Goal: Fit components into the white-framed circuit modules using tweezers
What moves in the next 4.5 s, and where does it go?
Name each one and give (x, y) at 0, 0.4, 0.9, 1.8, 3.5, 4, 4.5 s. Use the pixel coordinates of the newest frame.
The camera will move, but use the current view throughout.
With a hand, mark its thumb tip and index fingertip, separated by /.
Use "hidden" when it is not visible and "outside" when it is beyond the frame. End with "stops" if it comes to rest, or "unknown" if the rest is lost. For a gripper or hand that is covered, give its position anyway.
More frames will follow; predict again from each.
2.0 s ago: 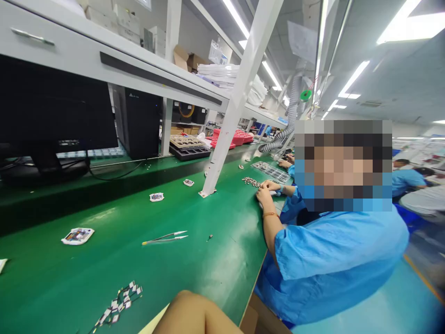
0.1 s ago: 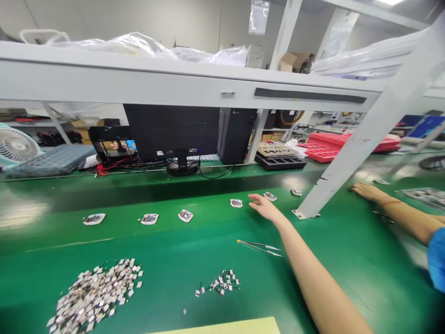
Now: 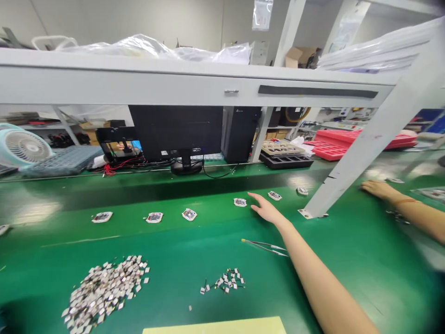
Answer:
metal tweezers with white tips: (266, 247) (266, 247) (266, 247) (267, 246) hidden (336, 261) (308, 258)
white-framed circuit module: (189, 214) (189, 214) (189, 214) (183, 216) (248, 235) (251, 241) (242, 235)
right hand: (252, 206)/(247, 194) (247, 211)/(242, 198) (243, 211)/(240, 199) (277, 252)/(273, 249) unknown

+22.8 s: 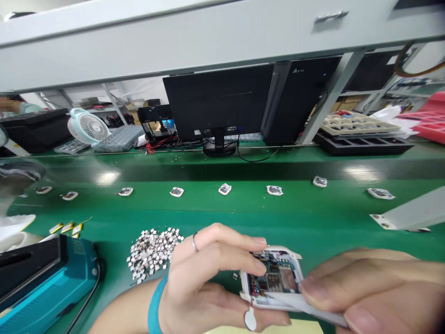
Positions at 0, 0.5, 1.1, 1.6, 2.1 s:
metal tweezers with white tips: hidden hidden (325, 167) (215, 189) (256, 180)
white-framed circuit module: (273, 277) (272, 276) (225, 188) (199, 178) (218, 189)
white-framed circuit module: (225, 188) (225, 188) (220, 193) (218, 194) (246, 191)
left hand: (291, 325)/(264, 271) (289, 322)/(260, 273) (234, 200)/(225, 196) (200, 172)/(199, 170) (234, 200)/(229, 172)

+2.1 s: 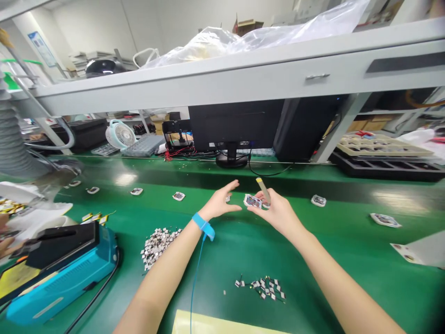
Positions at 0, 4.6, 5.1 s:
white-framed circuit module: (254, 201) (278, 274) (280, 279)
left hand: (242, 208)/(239, 182) (291, 323)/(271, 263) (297, 327)/(271, 268)

